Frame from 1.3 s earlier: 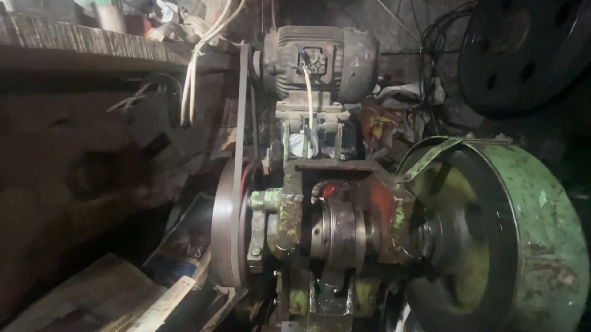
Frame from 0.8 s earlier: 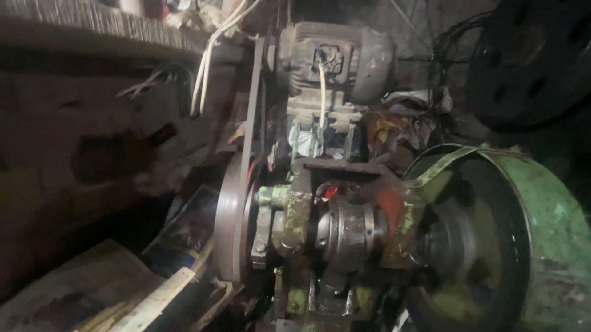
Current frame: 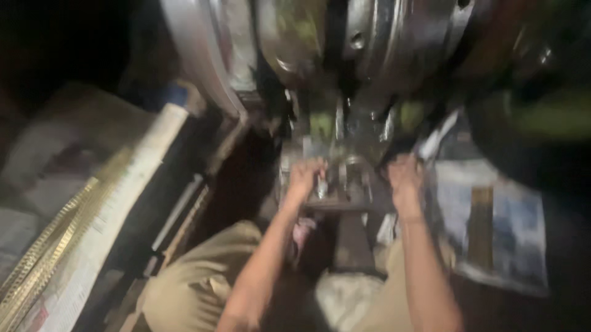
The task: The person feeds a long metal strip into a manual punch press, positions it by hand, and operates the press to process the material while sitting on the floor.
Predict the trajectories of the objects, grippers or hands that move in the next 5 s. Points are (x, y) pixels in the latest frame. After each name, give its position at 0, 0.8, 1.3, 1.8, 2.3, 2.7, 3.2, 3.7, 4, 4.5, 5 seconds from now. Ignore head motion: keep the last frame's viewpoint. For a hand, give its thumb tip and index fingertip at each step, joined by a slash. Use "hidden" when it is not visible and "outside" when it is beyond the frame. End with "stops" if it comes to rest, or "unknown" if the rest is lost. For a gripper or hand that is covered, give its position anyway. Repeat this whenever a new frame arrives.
long perforated brass strip: (379, 164) (382, 167) (376, 169) (367, 173) (363, 174) (361, 175) (360, 175) (359, 174) (358, 176) (356, 176) (350, 175)
left hand: (319, 162)/(325, 167) (326, 170)/(329, 180) (324, 170)/(328, 179) stops
right hand: (414, 157)/(401, 160) (403, 162)/(395, 167) (399, 164)/(393, 168) (404, 166)/(393, 169) (401, 169)/(392, 174) stops

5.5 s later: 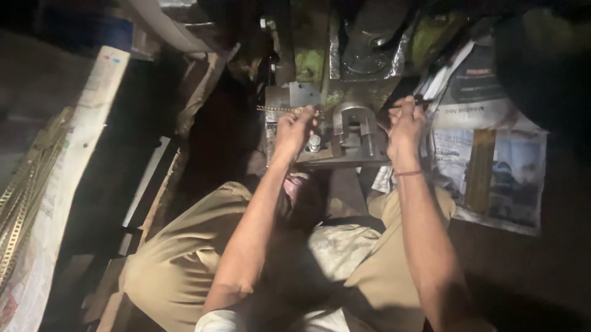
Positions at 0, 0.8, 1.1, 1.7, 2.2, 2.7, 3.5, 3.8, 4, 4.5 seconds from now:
long perforated brass strip: (346, 110) (341, 111) (338, 109) (336, 108) (335, 108) (330, 110) (328, 112) stops

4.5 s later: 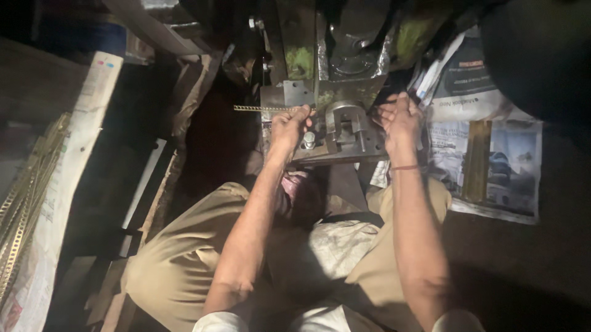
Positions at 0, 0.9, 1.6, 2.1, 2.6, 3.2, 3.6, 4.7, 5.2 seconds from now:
long perforated brass strip: (318, 110) (314, 110) (309, 111) (304, 111) (301, 109) (296, 110) (294, 108) (289, 109) (285, 110)
right hand: (404, 93)/(391, 98) (398, 95)/(389, 103) (394, 97)/(390, 103) (388, 97)/(385, 108) (385, 99)/(379, 109) (384, 98)/(380, 106) (383, 98)/(379, 104) (377, 100)/(375, 106) (376, 101)/(382, 111)

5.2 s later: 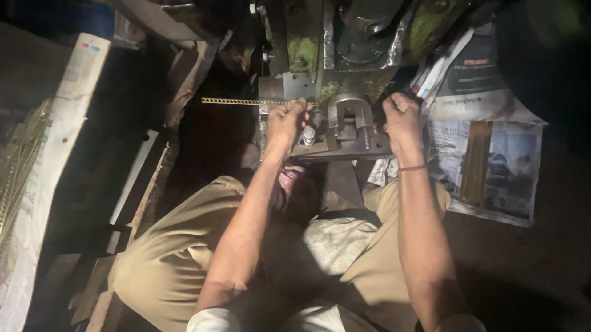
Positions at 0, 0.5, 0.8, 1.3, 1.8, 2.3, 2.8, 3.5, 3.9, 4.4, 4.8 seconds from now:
long perforated brass strip: (290, 103) (288, 102) (286, 103) (283, 103) (278, 104) (276, 103) (273, 103) (270, 104) (269, 103) (265, 104) (261, 100)
right hand: (384, 98)/(390, 108) (383, 101)/(382, 109) (384, 101)/(390, 111) (381, 102)/(382, 107) (382, 104)/(386, 113) (379, 103)/(375, 107) (381, 104)/(390, 110) (376, 105)/(384, 114) (377, 104)/(383, 108) (373, 103)/(382, 109) (380, 104)/(382, 98)

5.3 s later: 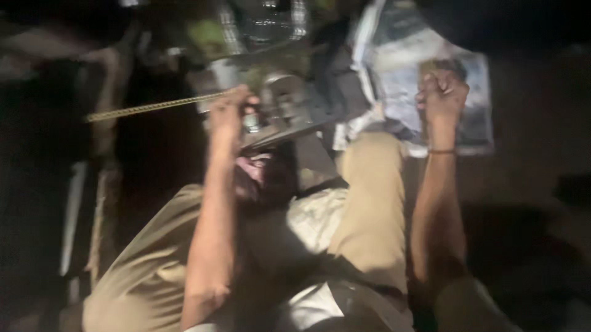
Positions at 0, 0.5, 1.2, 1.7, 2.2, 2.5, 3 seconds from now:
long perforated brass strip: (177, 102) (175, 96) (161, 96) (158, 96) (163, 100) (163, 99) (165, 105)
plain brass strip: hidden (440, 106) (435, 107) (436, 104) (437, 106) (440, 105) (413, 138)
left hand: (244, 90)/(252, 101) (248, 82)/(253, 86) (244, 78)/(251, 85) (241, 78)/(249, 86) (240, 82)/(249, 89) (240, 82)/(248, 89) (230, 87)/(239, 91)
right hand: (427, 80)/(427, 81) (440, 139)/(446, 136) (442, 136)/(446, 137) (442, 138)/(447, 135) (445, 136)/(447, 130) (449, 129)/(450, 122) (441, 153)/(434, 148)

